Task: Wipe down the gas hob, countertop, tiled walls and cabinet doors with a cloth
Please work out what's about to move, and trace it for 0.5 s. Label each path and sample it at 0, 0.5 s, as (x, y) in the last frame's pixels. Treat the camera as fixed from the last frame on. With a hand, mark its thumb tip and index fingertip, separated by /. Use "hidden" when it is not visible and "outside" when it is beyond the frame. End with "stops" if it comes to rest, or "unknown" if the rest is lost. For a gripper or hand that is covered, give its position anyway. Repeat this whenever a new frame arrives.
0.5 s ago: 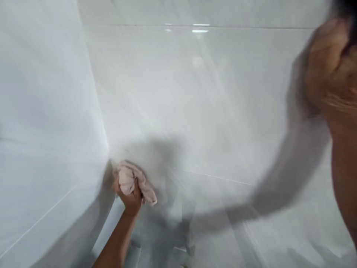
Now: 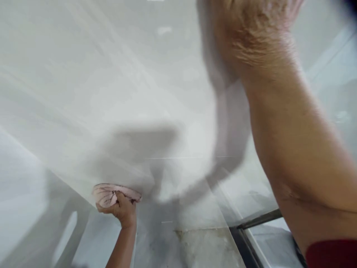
pale pink cloth: (153, 188) (206, 189)

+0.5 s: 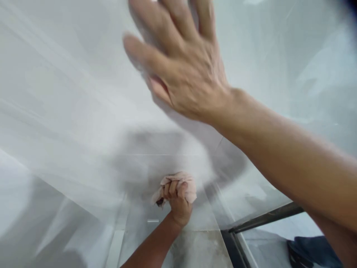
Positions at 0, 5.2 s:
left hand: (185, 192)/(187, 185) outside

